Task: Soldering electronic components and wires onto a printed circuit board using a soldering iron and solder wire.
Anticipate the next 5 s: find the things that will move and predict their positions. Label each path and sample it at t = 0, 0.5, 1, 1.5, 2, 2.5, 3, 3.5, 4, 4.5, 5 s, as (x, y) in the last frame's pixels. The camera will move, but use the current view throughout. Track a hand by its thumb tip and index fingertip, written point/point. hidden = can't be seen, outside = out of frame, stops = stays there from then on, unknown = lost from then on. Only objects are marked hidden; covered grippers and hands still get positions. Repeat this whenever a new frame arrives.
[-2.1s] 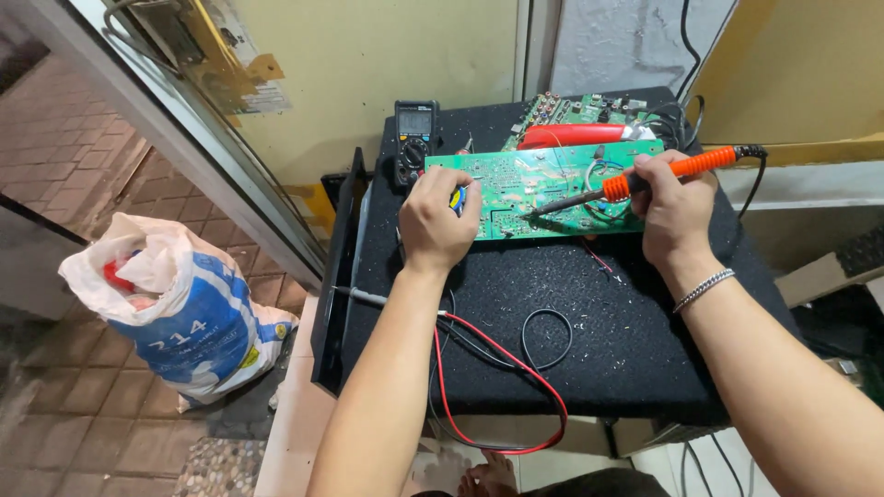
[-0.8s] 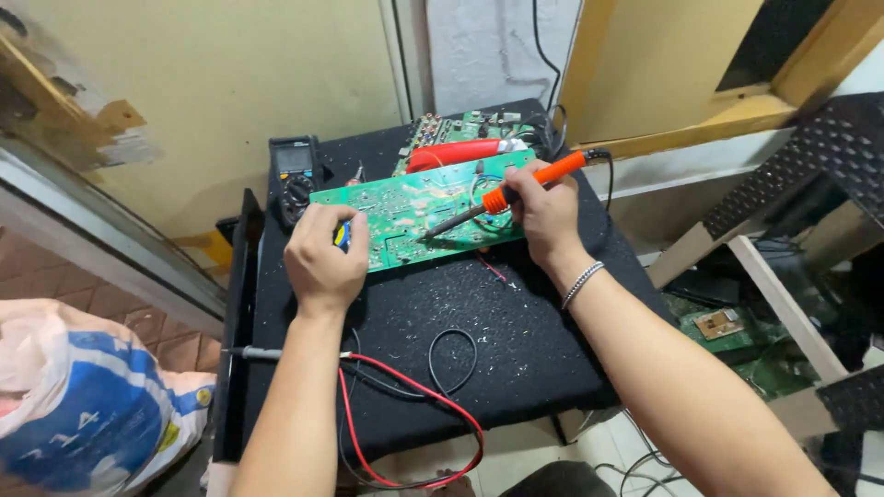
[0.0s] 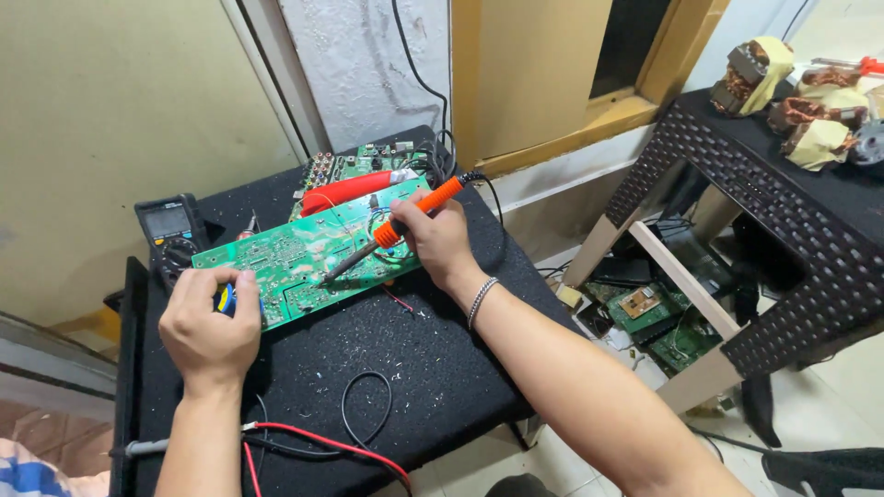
orange soldering iron: (398, 226) (397, 227) (405, 220) (399, 229) (396, 227) (394, 229) (397, 229) (402, 190) (369, 214) (360, 222) (361, 221)
blue and yellow solder wire spool: (229, 300) (230, 301) (227, 297) (227, 303) (227, 302) (225, 304) (226, 308) (221, 321) (215, 327) stops
left hand: (243, 271)/(240, 283) (240, 272)/(237, 283) (242, 272)/(238, 286) (244, 276)/(240, 289) (238, 279)/(238, 290) (237, 281)/(236, 291) (234, 278)/(232, 290) (216, 290)/(212, 299) (212, 289)/(199, 306) (211, 296)/(201, 310) (212, 297)/(203, 312)
right hand: (393, 203)/(393, 217) (393, 203)/(395, 215) (400, 200)/(403, 213) (396, 209)/(402, 223) (393, 206)/(408, 227) (393, 208)/(407, 228) (394, 209)/(406, 227) (400, 191)/(391, 180) (355, 231)/(355, 198) (345, 244)/(348, 208) (345, 245)/(346, 209)

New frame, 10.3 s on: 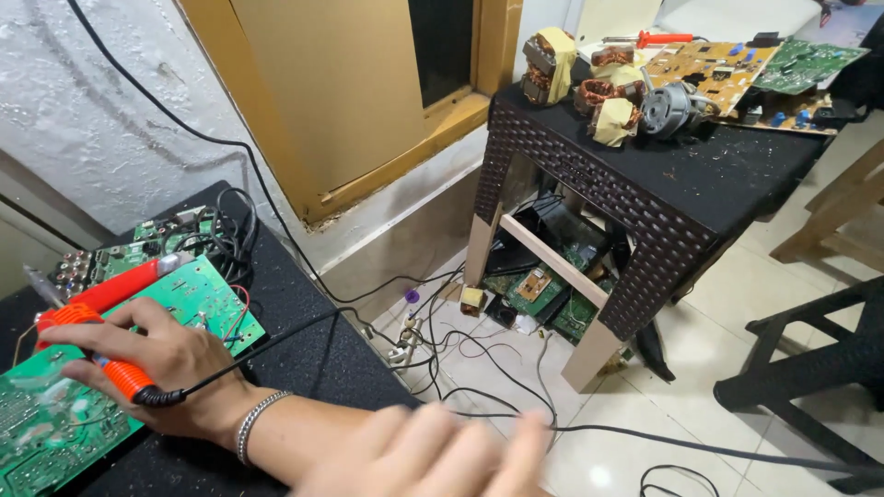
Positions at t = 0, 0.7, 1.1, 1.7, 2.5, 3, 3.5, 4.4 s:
left hand: (541, 459)/(532, 408) (600, 334)/(648, 262) (615, 341)/(666, 278) (589, 349)/(634, 282) (566, 327)/(592, 258) (545, 327)/(580, 263) (573, 333)/(615, 264) (558, 326)/(605, 269)

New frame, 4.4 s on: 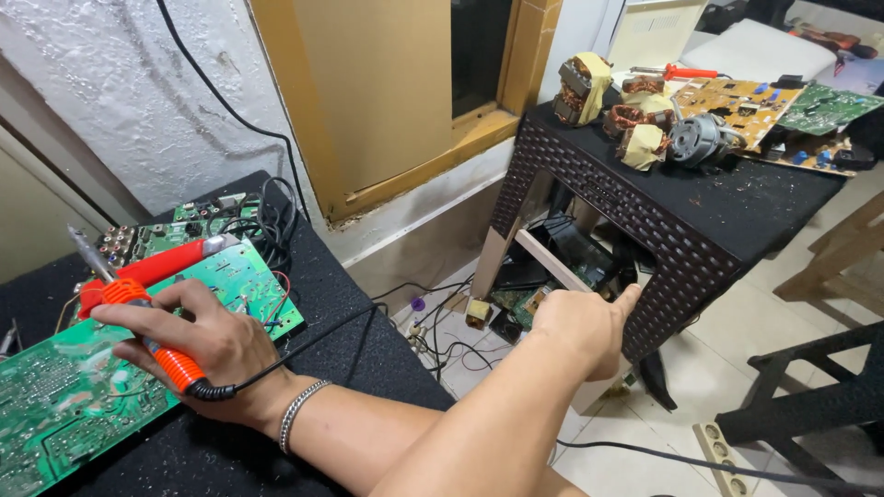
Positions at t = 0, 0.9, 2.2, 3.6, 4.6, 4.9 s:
left hand: (592, 336)/(638, 284) (578, 337)/(613, 281) (561, 337)/(563, 301) (555, 327)/(573, 266) (569, 317)/(570, 316) (562, 314)/(573, 305)

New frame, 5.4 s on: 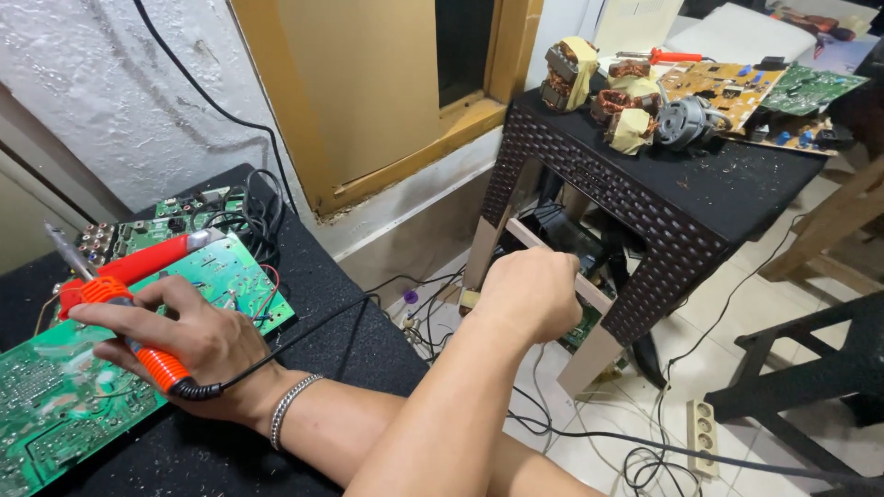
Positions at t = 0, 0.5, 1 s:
left hand: (544, 301)/(563, 295) (547, 300)/(563, 288) (579, 290)/(616, 229)

